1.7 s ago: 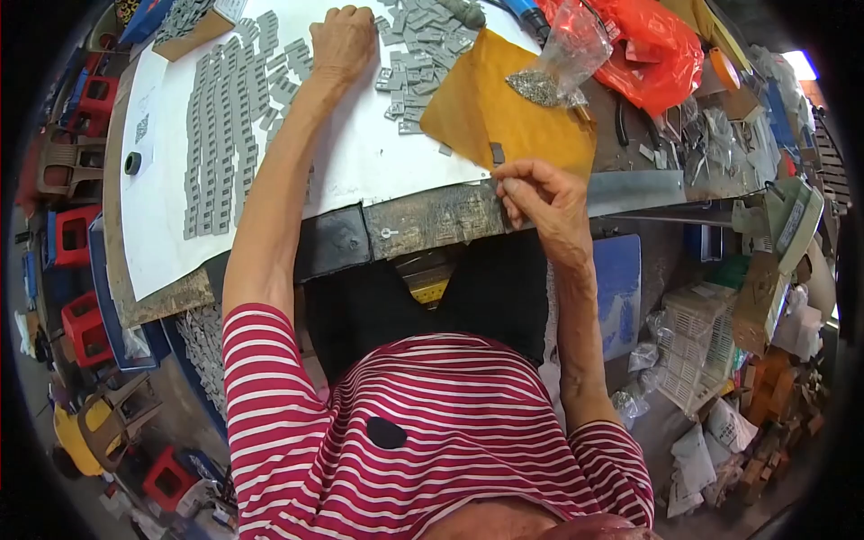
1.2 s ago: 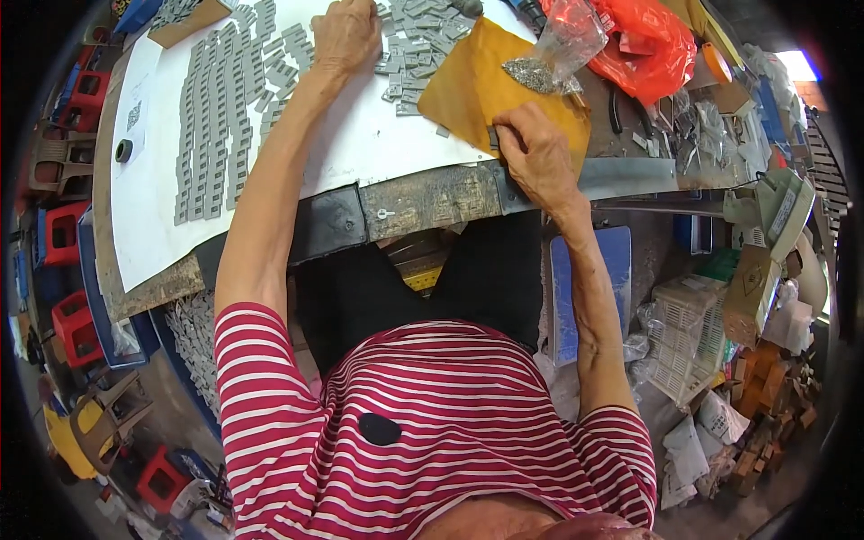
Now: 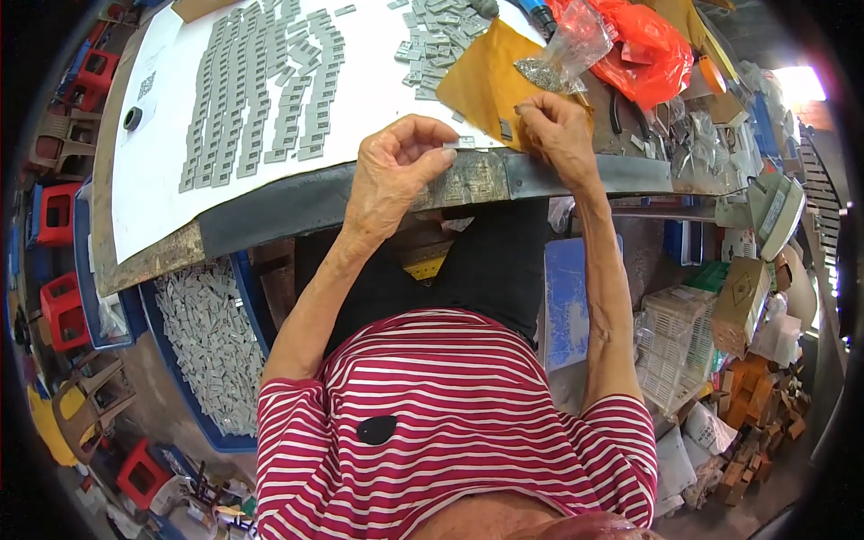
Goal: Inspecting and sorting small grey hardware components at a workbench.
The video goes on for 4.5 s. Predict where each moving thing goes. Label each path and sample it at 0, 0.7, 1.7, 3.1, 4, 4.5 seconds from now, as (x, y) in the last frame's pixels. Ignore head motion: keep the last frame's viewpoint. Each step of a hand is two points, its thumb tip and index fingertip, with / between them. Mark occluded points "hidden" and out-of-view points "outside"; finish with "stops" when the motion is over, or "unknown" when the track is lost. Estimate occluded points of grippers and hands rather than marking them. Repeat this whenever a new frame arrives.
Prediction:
grey slotted hinge plate: (460, 142) (460, 150) (456, 157) (455, 159) (459, 178) (447, 157)
small metal pin: (518, 107) (495, 136) (466, 156) hidden hidden hidden
left hand: (453, 157)/(454, 140) (450, 152)/(452, 141) (444, 162)/(450, 154) (446, 169)/(447, 153) (450, 186)/(449, 168) (437, 168)/(434, 154)
right hand: (525, 107)/(526, 113) (504, 130)/(497, 137) (469, 161)/(470, 155) (468, 159)/(462, 151) (470, 178)/(466, 171) (517, 141)/(516, 138)

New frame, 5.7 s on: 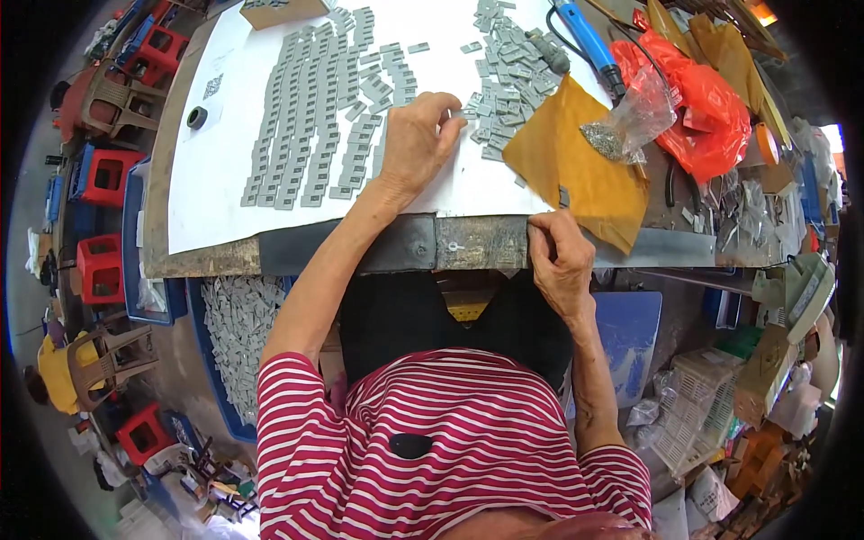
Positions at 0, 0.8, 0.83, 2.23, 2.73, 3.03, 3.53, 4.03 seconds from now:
grey slotted hinge plate: (456, 115) (422, 50) (421, 50) hidden hidden hidden hidden hidden
left hand: (460, 122)/(455, 108) (425, 68)/(420, 61) (424, 69)/(419, 61) (483, 152)/(501, 141) (524, 212)/(551, 200) (520, 214)/(547, 204) (521, 216)/(546, 207) (523, 217)/(555, 204)
right hand: (539, 231)/(539, 225) (537, 230)/(537, 224) (537, 230)/(537, 224) (589, 210)/(588, 204) (569, 207)/(576, 195) (568, 207)/(572, 196) (567, 210)/(575, 208) (568, 207)/(574, 203)

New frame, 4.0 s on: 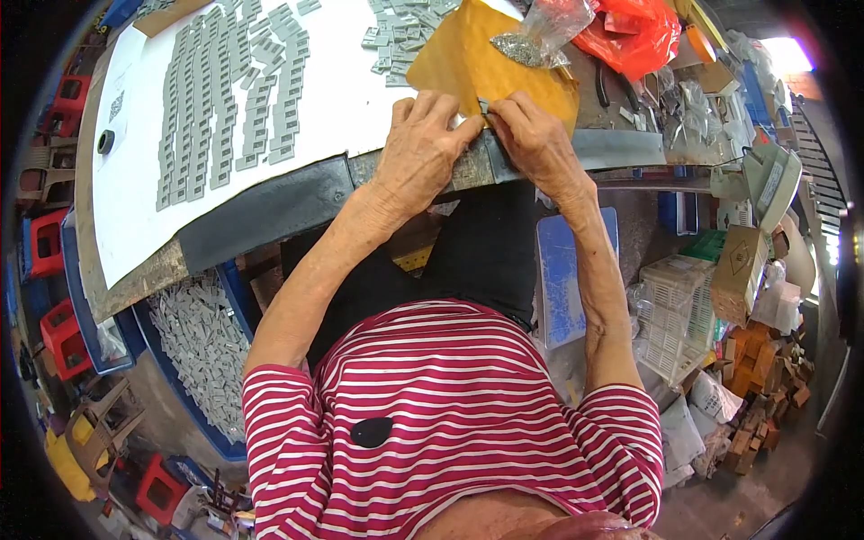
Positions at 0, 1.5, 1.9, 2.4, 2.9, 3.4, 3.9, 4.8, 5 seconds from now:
small dark grey block: (485, 108) (483, 107) hidden hidden hidden hidden hidden (482, 98) (482, 91)
right hand: (493, 120)/(499, 114) (494, 120)/(491, 105) (499, 125)/(488, 99) (500, 126)/(489, 102) (500, 124)/(490, 100) (500, 122)/(493, 103) (498, 120)/(481, 94) (494, 107)/(493, 102) (495, 101)/(491, 91)

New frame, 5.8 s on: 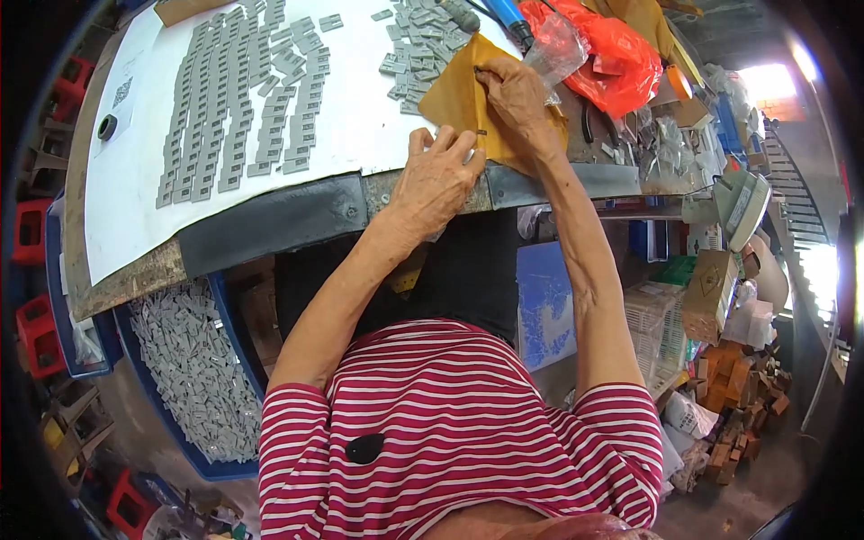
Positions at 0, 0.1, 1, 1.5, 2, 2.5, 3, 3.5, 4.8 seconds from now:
right hand: (479, 74)/(484, 73) (478, 73)/(482, 71) (492, 93)/(485, 75) (495, 103)/(482, 73) (500, 105)/(487, 79) (496, 86)/(492, 72) (487, 62)/(484, 59) (488, 65)/(485, 60) (486, 133)/(491, 126)

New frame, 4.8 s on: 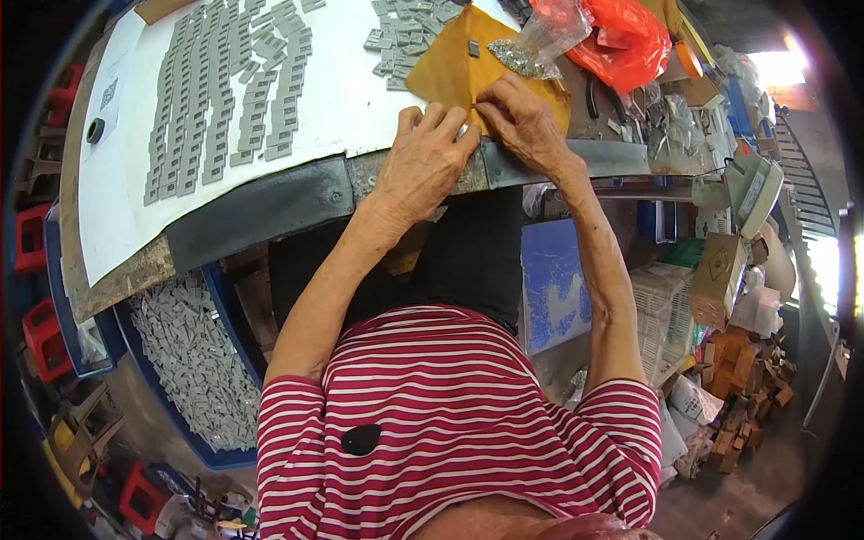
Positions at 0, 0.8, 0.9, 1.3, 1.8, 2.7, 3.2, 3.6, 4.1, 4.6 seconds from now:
left hand: (451, 154)/(476, 126) (453, 154)/(477, 124) (453, 154)/(477, 125) (447, 152)/(473, 125) (356, 59)/(369, 40) (370, 43)/(382, 33) (381, 61)/(385, 47) (357, 126)/(349, 99) (334, 146)/(336, 119) (335, 152)/(330, 136)
right hand: (484, 108)/(489, 101) (486, 102)/(491, 97) (488, 94)/(495, 91) (503, 80)/(508, 82) (502, 81)/(499, 80) (500, 84)/(490, 80) (498, 89)/(501, 84) (500, 76)/(506, 75) (504, 85)/(502, 85) (506, 88)/(503, 86)

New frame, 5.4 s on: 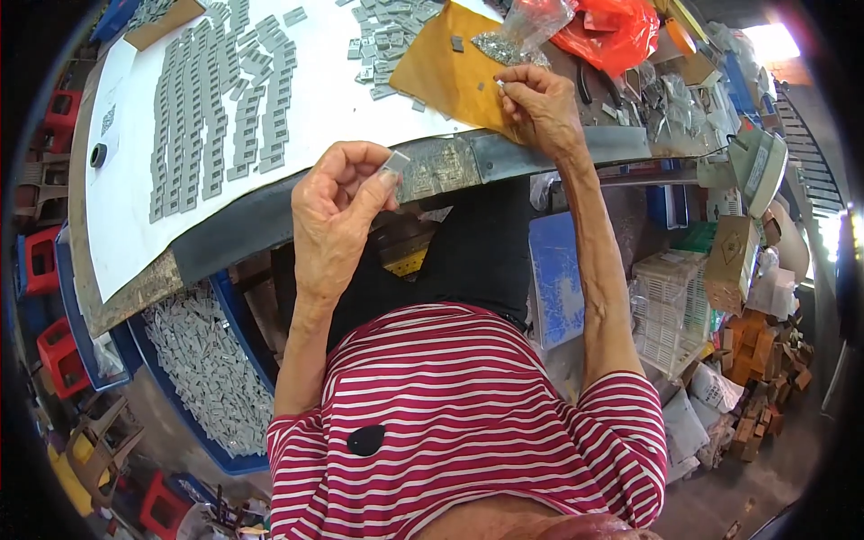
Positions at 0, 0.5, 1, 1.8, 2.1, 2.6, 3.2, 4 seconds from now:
grey slotted hinge plate: (394, 165) (392, 149) (385, 144) (405, 151) (410, 162) (419, 180) (411, 179) (423, 191)
small metal pin: (499, 85) (501, 81) (492, 81) (452, 122) (434, 155) (436, 151) (436, 160) (426, 165)
left hand: (391, 175)/(389, 159) (389, 157)/(390, 145) (378, 147)/(392, 125) (388, 139)/(396, 141) (392, 148)/(395, 151) (406, 167)/(408, 157) (397, 171)/(406, 157) (412, 183)/(420, 171)
right hand: (506, 86)/(499, 83) (503, 81)/(498, 76) (500, 82)/(491, 74) (461, 127)/(448, 115) (440, 158)/(431, 137) (441, 154)/(441, 143) (447, 161)/(436, 152) (432, 166)/(429, 158)

